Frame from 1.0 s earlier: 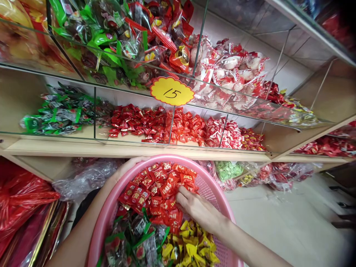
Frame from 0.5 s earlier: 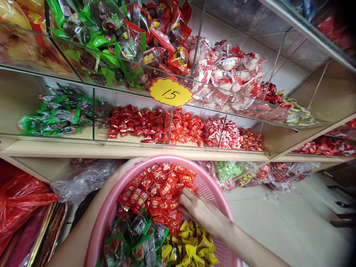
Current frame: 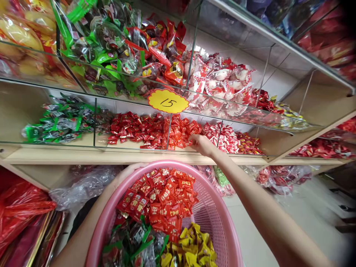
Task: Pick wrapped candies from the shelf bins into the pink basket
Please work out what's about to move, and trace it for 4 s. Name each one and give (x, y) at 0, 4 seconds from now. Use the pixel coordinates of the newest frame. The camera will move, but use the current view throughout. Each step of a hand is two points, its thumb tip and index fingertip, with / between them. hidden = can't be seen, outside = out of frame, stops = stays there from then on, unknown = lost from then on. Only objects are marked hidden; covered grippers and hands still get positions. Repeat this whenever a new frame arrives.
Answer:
right hand: (192, 145)/(189, 142) (198, 146)/(199, 141)

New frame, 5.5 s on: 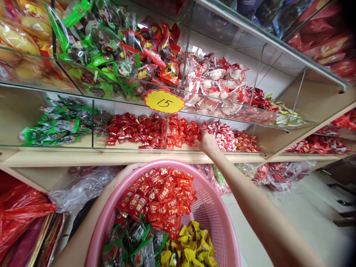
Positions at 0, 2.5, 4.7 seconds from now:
right hand: (198, 140)/(201, 136) (189, 143)/(195, 140) (186, 147)/(188, 149)

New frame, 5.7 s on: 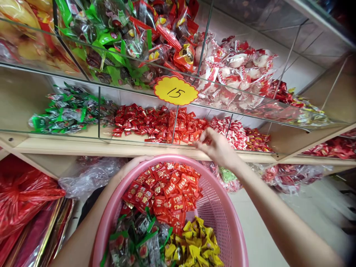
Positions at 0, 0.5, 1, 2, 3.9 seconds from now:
left hand: (150, 158)/(156, 160) (150, 159)/(157, 163) (149, 158)/(157, 163) (145, 154)/(153, 156) (142, 149)/(148, 149)
right hand: (196, 143)/(201, 143) (174, 204)/(173, 203) (174, 205)/(172, 208) (181, 167)/(178, 166) (171, 207)/(171, 202)

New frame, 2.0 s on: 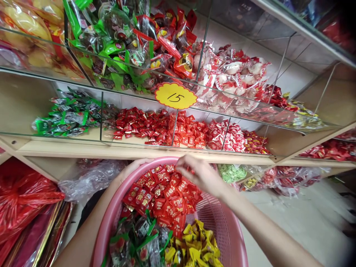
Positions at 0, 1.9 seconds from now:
left hand: (145, 157)/(153, 159) (142, 151)/(148, 151)
right hand: (181, 169)/(178, 169) (171, 209)/(171, 204)

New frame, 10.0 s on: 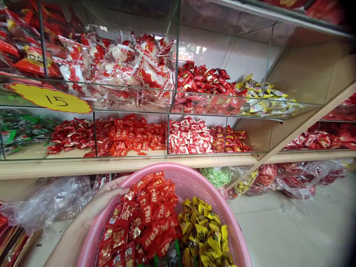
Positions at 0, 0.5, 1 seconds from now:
pink plastic basket: (164, 228) (162, 236) (161, 242)
left hand: (130, 188)/(133, 175) (136, 183)/(138, 171) (143, 177)/(149, 181)

